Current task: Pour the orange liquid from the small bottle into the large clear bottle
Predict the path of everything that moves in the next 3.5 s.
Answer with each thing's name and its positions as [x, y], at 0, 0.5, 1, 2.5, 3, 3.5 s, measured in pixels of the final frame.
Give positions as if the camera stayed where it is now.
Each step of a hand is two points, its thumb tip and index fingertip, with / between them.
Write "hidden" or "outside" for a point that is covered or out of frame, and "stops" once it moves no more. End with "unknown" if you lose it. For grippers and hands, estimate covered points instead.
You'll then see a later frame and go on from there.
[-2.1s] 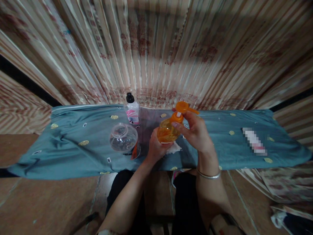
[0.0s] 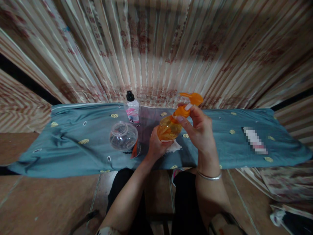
orange pump dispenser with tube: [186, 106] [305, 74] hidden [201, 122] stops
left hand: [174, 141]/[163, 128] [173, 140]/[163, 127] [172, 140]/[163, 128] [173, 142]/[161, 126] [171, 144]/[159, 127] [169, 145]/[159, 129]
right hand: [174, 119]/[177, 109] [260, 92]/[263, 80] unknown

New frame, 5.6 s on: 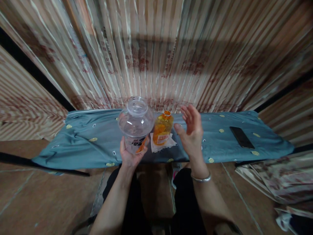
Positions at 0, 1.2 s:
small bottle of orange liquid: [163, 129] [167, 124]
left hand: [124, 134]/[139, 130] [119, 137]/[132, 133]
right hand: [169, 125]/[183, 105] [156, 133]/[173, 122]

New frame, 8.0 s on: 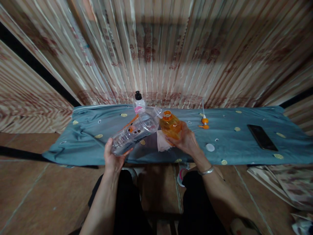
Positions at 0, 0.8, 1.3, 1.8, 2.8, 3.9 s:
large clear plastic bottle: [136, 132] [133, 133] [132, 134] [132, 134] [132, 134] [130, 136]
left hand: [111, 137]/[119, 134] [108, 141]/[111, 133] [113, 147]/[105, 131] unknown

